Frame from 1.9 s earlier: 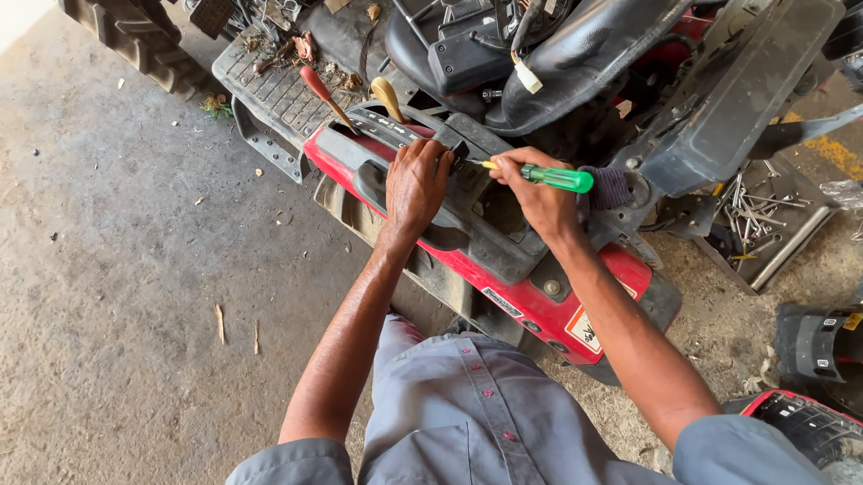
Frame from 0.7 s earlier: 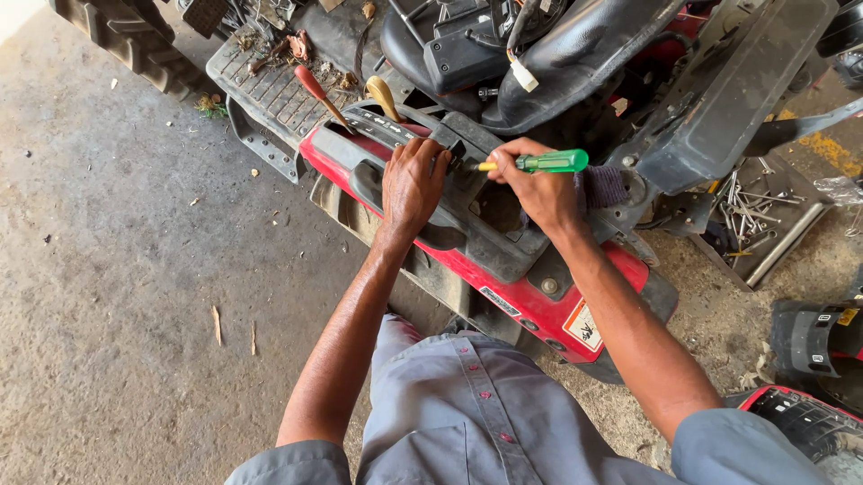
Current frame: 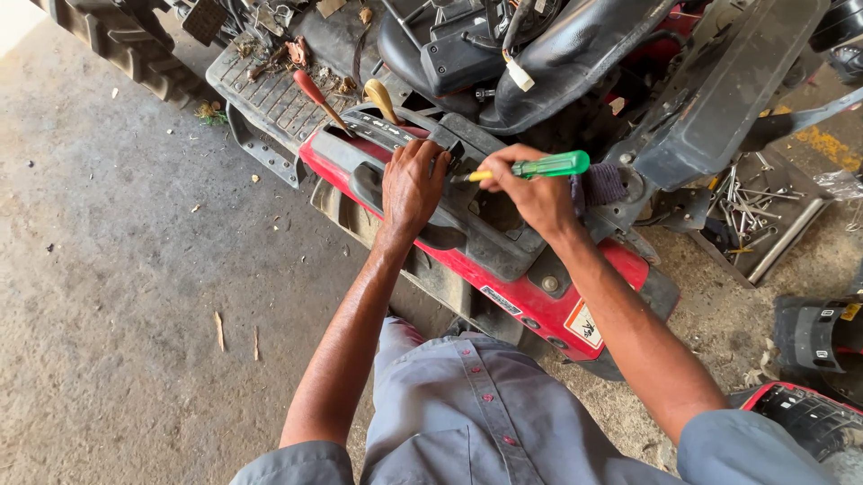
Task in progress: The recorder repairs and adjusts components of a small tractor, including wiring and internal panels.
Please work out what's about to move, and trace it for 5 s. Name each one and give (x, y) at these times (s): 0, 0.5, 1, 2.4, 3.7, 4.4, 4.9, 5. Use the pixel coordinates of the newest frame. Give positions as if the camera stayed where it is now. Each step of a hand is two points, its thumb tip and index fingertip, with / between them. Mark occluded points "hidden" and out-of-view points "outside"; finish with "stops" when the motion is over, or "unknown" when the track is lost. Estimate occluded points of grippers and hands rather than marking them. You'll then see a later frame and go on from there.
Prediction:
green-handled screwdriver: (520, 170) (548, 177) (626, 202) (611, 404) (847, 285) outside outside outside
dark metal toolbox lid: (750, 81) (750, 81) (750, 81) (750, 81) (750, 81) (839, 22) (841, 4) outside
left hand: (446, 154)/(440, 154) (450, 154)/(441, 155) (452, 162)/(446, 159) (530, 357)/(546, 345) (651, 110)/(660, 59) (716, 55)/(672, 52) (726, 45)/(683, 58) (727, 43)/(684, 58)
right hand: (489, 163)/(486, 164) (520, 165)/(512, 166) (609, 174)/(601, 171) (611, 379)/(609, 367) (856, 284)/(823, 258) outside/(851, 127) outside outside

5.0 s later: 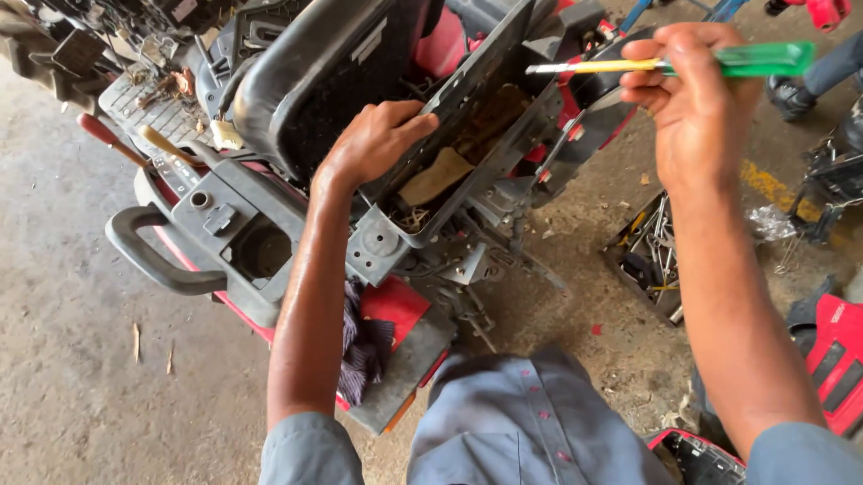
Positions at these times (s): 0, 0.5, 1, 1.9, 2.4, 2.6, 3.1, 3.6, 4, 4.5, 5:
green-handled screwdriver: (670, 65) (517, 88) (533, 74) (553, 63) (587, 22) (625, 15) (531, 74) (497, 46) (493, 70) (492, 75) (505, 71)
dark metal toolbox lid: (452, 94) (449, 91) (462, 79) (434, 102) stops
beige fabric filter sock with ring: (436, 178) (436, 178) (436, 178) (469, 141) (454, 160) (450, 156) (477, 148) (475, 149) (480, 163) (487, 181) (488, 177)
left hand: (434, 119)/(420, 128) (425, 106)/(415, 106) (391, 146)/(375, 151) (475, 170)/(459, 155) (509, 168)/(471, 126) (512, 161)/(474, 127) (532, 129)/(491, 84) (469, 78)/(466, 59) (461, 70)/(471, 49) (475, 76)/(480, 41) (488, 62)/(471, 19)
right hand: (691, 37)/(678, 31) (516, 75)/(502, 77) (536, 62)/(517, 65) (577, 34)/(557, 43) outside/(596, 5) outside (517, 111)/(504, 100) (499, 35)/(482, 29) (491, 33)/outside (487, 34)/(471, 24) (495, 46)/(493, 38)

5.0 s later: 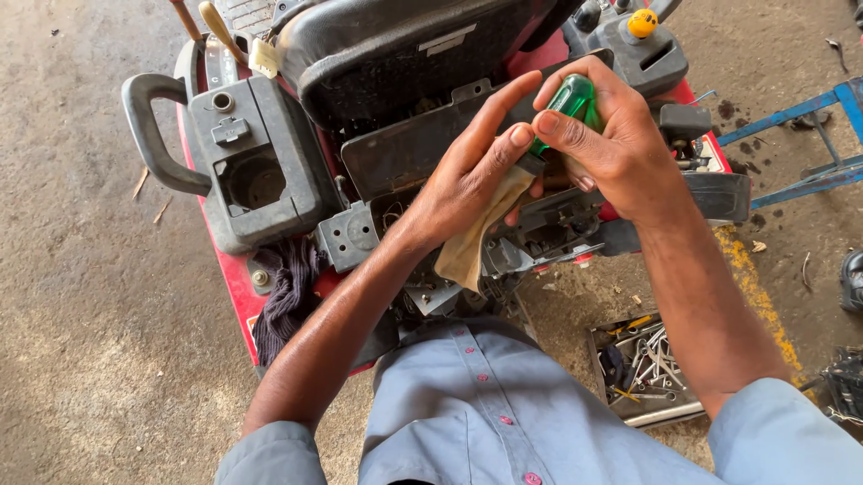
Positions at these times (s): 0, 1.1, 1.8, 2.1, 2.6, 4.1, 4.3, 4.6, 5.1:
green-handled screwdriver: (539, 145) (580, 137) (564, 156) (560, 157) (595, 152) (586, 121) (564, 130) (607, 134) (613, 145)
beige fabric filter sock with ring: (483, 229) (428, 161) (418, 156) (423, 150) (425, 155) (399, 157) (415, 152) (447, 163) (477, 191)
left hand: (523, 131)/(536, 73) (436, 152)/(430, 121) (404, 142)/(422, 136) (412, 141)/(416, 129) (416, 153)/(412, 137) (374, 153)/(372, 138) (386, 155)/(381, 137) (424, 174)/(438, 144) (413, 230)/(439, 209)
right hand: (540, 117)/(546, 106) (609, 95)/(621, 88) (592, 116)/(602, 108) (581, 122)/(597, 117) (634, 114)/(650, 101) (593, 95)/(615, 72) (597, 94)/(614, 84) (654, 88)/(662, 87) (657, 101)/(665, 99)

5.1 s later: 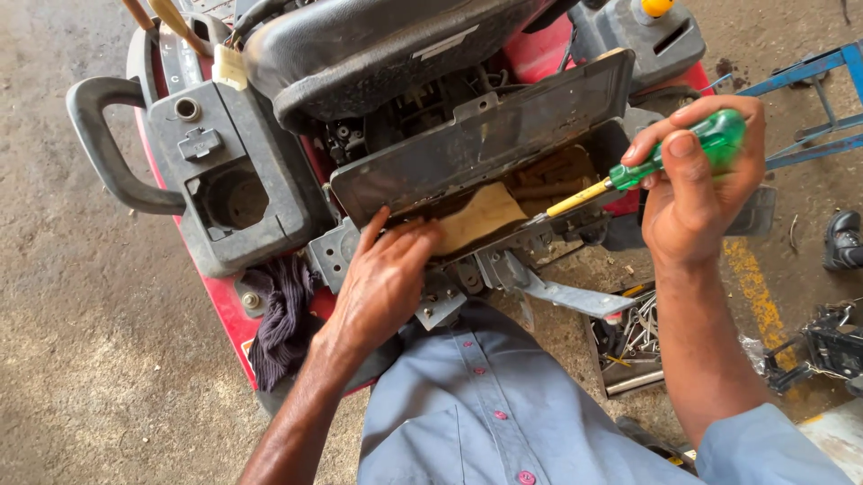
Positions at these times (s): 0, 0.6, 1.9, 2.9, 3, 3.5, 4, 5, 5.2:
green-handled screwdriver: (626, 176) (680, 197) (560, 376) (282, 288) stops
dark metal toolbox lid: (485, 139) (514, 133) (492, 177) stops
gray trailer socket with flip cap and mounting plate: (440, 304) (440, 304) (440, 304) (440, 304) (440, 304) (436, 279) (438, 271) (435, 265) (440, 262)
left hand: (406, 263)/(433, 239) (409, 181)/(413, 158) (393, 326)/(379, 304) (303, 360)/(287, 338) (353, 359)/(348, 335) (443, 287)/(408, 256) (439, 279)/(413, 264) (426, 283)/(411, 264) (426, 290)/(413, 271)
right hand: (682, 139)/(687, 129) (766, 160)/(754, 162) (669, 397)/(670, 355) (398, 338)/(390, 321) (448, 323)/(447, 300) (455, 259)/(434, 249) (452, 273)/(434, 259) (453, 253)/(440, 253) (462, 239)/(451, 240)

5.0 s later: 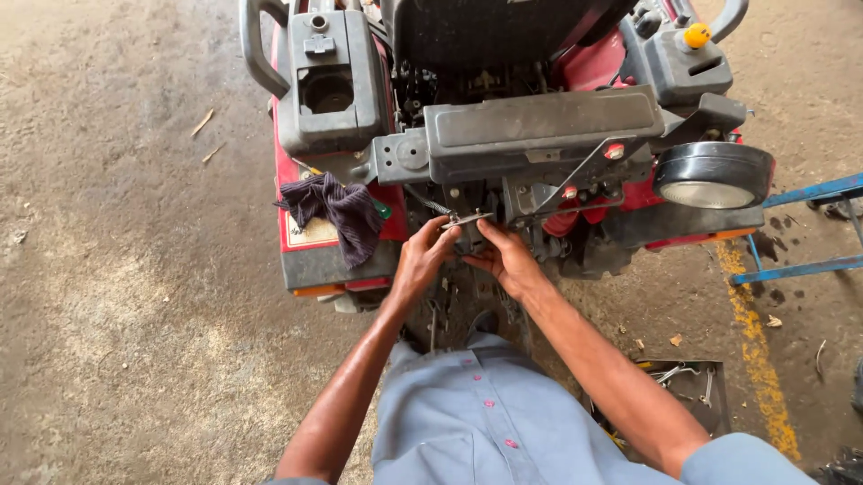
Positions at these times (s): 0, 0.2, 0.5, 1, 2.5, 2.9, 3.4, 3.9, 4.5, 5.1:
dark purple rag: (336, 213) (336, 213) (336, 213) (336, 213) (325, 201) (298, 220) (432, 350) (413, 297) (431, 263) (450, 266)
gray trailer socket with flip cap and mounting plate: (465, 232) (470, 229) (470, 231) (469, 224) (449, 220) stops
left hand: (455, 227)/(446, 220) (454, 227)/(448, 214) (452, 222)/(449, 219) (444, 207)/(442, 221) (360, 222)/(331, 200) (276, 231)/(278, 224) (398, 352)/(406, 339) (400, 280)/(415, 283) (419, 248)/(421, 222) (433, 257)/(433, 221)
right hand: (483, 224)/(472, 227) (494, 220)/(484, 223) (490, 215)/(462, 221) (491, 198)/(465, 224) (460, 276)/(450, 284) (421, 284)/(412, 286) (455, 327)/(449, 315) (465, 282)/(465, 264) (481, 228)/(475, 213) (480, 229)/(470, 220)

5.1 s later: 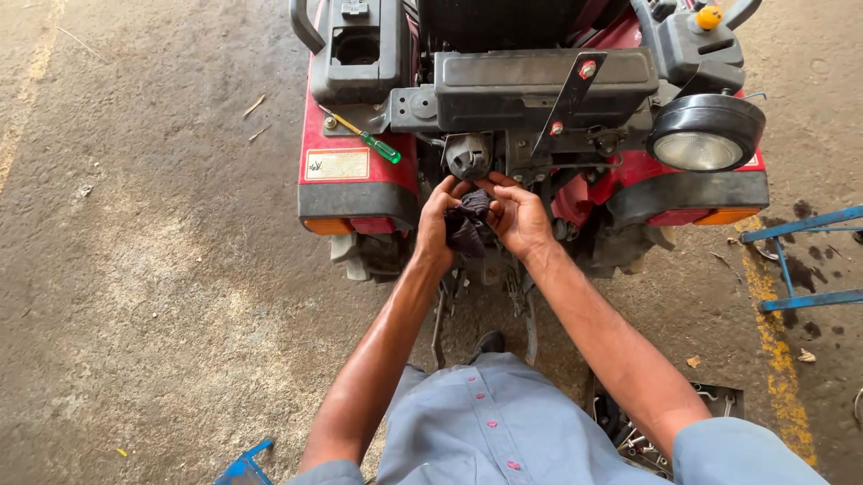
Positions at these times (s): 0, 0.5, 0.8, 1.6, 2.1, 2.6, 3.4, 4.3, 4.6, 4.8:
green-handled screwdriver: (363, 135) (363, 135) (363, 135) (363, 135) (363, 135) (363, 135) (363, 135) (449, 210) (466, 225) (481, 243)
dark purple rag: (469, 222) (472, 226) (475, 244) (464, 237) hidden hidden hidden (447, 328) stops
gray trailer socket with flip cap and mounting plate: (467, 156) (467, 160) (463, 157) (460, 157) (456, 148) (453, 145) (449, 150) (449, 146) (460, 153) (466, 158)
left hand: (454, 199)/(457, 172) (456, 198)/(455, 176) (458, 211)/(463, 186) (448, 178)/(466, 160) (439, 167)/(429, 130) (438, 180)/(433, 163) (360, 148)/(347, 139) (464, 222)/(471, 218) (483, 251)/(474, 212) (492, 272)/(488, 234)
right hand: (502, 185)/(493, 177) (502, 190)/(494, 181) (501, 192)/(495, 179) (492, 166)/(491, 149) (485, 161)/(483, 144) (484, 160)/(481, 142) (486, 167)/(481, 149) (488, 168)/(484, 148) (498, 167)/(491, 145) (502, 163)/(497, 140)

